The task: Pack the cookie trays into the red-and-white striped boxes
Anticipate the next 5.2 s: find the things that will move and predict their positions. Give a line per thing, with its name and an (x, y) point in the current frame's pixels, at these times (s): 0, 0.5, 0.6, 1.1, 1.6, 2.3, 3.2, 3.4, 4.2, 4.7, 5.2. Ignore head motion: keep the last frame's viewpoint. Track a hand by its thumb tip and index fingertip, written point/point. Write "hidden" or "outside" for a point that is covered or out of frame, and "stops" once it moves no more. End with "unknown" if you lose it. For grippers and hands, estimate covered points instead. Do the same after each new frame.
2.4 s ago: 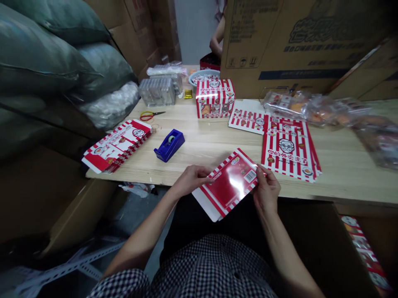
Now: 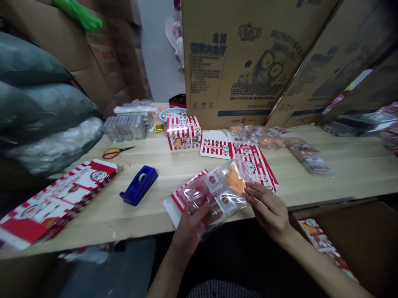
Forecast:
red-and-white striped flat box: (187, 195) (187, 195) (187, 195) (185, 204) (194, 199) (199, 215) (195, 215) (194, 214) (197, 211) (193, 214) (204, 243)
plastic-wrapped cookie tray: (216, 194) (171, 239) (167, 248) (167, 260) (128, 244) (148, 237) (133, 232) (137, 239) (159, 223) (169, 209) (191, 195)
left hand: (209, 203)/(209, 193) (154, 251)/(157, 234) (139, 259)/(150, 236) (140, 271)/(149, 256) (104, 262)/(100, 249) (129, 237)/(124, 228) (119, 243)/(108, 234) (118, 247)/(112, 234) (141, 222)/(137, 210) (169, 218)/(178, 206) (188, 234)/(180, 206)
right hand: (250, 204)/(242, 198) (203, 230)/(180, 226) (200, 236)/(181, 230) (192, 229)/(182, 212) (201, 218)/(179, 189) (201, 237)/(181, 205) (193, 235)/(179, 203) (194, 235)/(179, 203) (195, 227)/(182, 202) (191, 229)/(183, 197) (202, 243)/(219, 200)

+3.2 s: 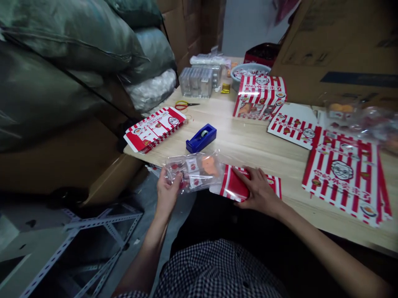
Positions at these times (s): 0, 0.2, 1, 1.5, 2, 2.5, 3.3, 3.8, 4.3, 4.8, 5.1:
red-and-white striped flat box: (249, 186) (248, 185) (252, 184) (254, 185) (272, 219) (263, 244) (269, 245) (269, 247) (271, 239) (266, 244) (267, 246)
plastic-wrapped cookie tray: (193, 172) (195, 179) (211, 176) (226, 170) (261, 168) (261, 207) (268, 215) (268, 213) (265, 202) (261, 212) (264, 219)
left hand: (185, 174)/(177, 165) (185, 177)/(179, 166) (201, 168)/(197, 158) (229, 176)/(238, 170) (254, 201)/(246, 171) (245, 220)/(252, 204) (247, 211)/(252, 204) (254, 210)/(255, 218) (245, 200)/(246, 205) (245, 210)/(248, 212) (253, 221)/(267, 216)
right hand: (237, 200)/(234, 168) (238, 200)/(234, 168) (241, 196)/(236, 168) (238, 195)/(243, 165) (259, 215)/(299, 188) (279, 229)/(278, 210) (285, 230)/(281, 234) (286, 222)/(282, 228) (291, 227)/(290, 214) (277, 226)/(273, 218) (277, 228)/(271, 230)

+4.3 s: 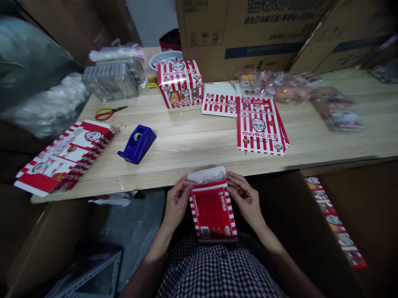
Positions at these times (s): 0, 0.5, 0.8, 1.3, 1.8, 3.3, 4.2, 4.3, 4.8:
red-and-white striped flat box: (213, 210) (210, 216) (210, 217) (209, 217) (208, 218) (210, 216) (209, 218) stops
plastic-wrapped cookie tray: (208, 179) (208, 189) (210, 194) (208, 193) (206, 192) (210, 193) hidden hidden hidden
left hand: (192, 186)/(196, 190) (194, 195)/(199, 195) (202, 201)/(211, 191) (205, 197)/(210, 203) (193, 199)/(197, 192) (198, 192)/(209, 188) (201, 192)/(208, 187) (202, 191)/(209, 187) (207, 192)/(211, 189)
right hand: (230, 189)/(227, 179) (222, 194)/(216, 189) (221, 196)/(218, 200) (224, 195)/(218, 195) (221, 195)/(220, 200) (224, 192)/(218, 188) (218, 190)/(210, 187) (217, 192)/(209, 187) (214, 191)/(210, 188)

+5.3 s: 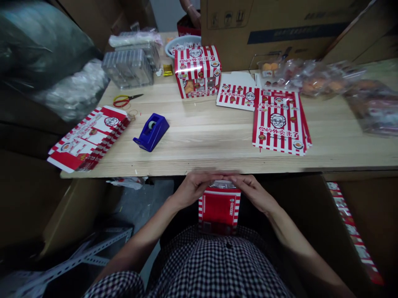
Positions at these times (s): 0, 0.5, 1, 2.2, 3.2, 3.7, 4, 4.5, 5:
left hand: (214, 182)/(225, 177) (214, 186)/(220, 183) (215, 184)/(221, 185) (214, 187)/(219, 187) (223, 185)/(230, 182) (227, 184)/(227, 187) (234, 186)/(232, 186) (227, 187)/(231, 187) (224, 187)/(229, 187)
right hand: (230, 180)/(223, 179) (228, 187)/(222, 183) (228, 186)/(222, 182) (233, 189)/(226, 189) (234, 184)/(231, 181) (237, 188)/(232, 181) (235, 187)/(236, 183) (237, 191)/(233, 182) (236, 188)/(230, 182)

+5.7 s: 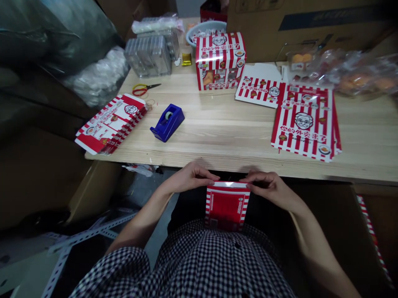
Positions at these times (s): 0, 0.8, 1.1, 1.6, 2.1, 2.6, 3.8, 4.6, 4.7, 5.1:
left hand: (214, 185)/(221, 180) (213, 184)/(222, 179) (216, 183)/(221, 180) (214, 185)/(219, 183) (215, 187)/(220, 185) (218, 191)/(220, 184) (222, 191)/(223, 190) (219, 188)/(224, 184) (218, 186)/(220, 184) (232, 187)/(237, 176)
right hand: (247, 186)/(241, 182) (245, 184)/(242, 184) (244, 182)/(242, 184) (248, 191)/(241, 187) (246, 192)/(243, 191) (231, 191)/(234, 189) (231, 194)/(230, 188) (236, 189)/(237, 175) (237, 192)/(241, 170) (235, 191)/(232, 170)

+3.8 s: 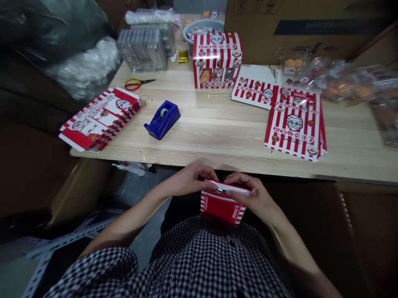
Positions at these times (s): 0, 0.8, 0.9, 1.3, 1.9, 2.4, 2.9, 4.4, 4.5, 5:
red-and-white striped flat box: (223, 207) (222, 205) (219, 203) (218, 201) (223, 204) (225, 207) (223, 205) (216, 206) (215, 207) (212, 211)
left hand: (219, 190)/(219, 188) (215, 186)/(220, 183) (214, 185)/(217, 183) (229, 186)/(233, 175) (230, 203)/(239, 189) (227, 207)/(242, 195) (213, 176)/(222, 172) (203, 187)/(214, 183) (202, 189)/(213, 183) (200, 196)/(210, 190)
right hand: (227, 192)/(227, 186) (232, 188)/(233, 174) (233, 190)/(237, 169) (231, 189)/(228, 169) (237, 192)/(236, 169) (240, 196)/(234, 181) (243, 189)/(236, 182) (236, 190)/(226, 182) (236, 193)/(225, 182) (229, 191)/(221, 189)

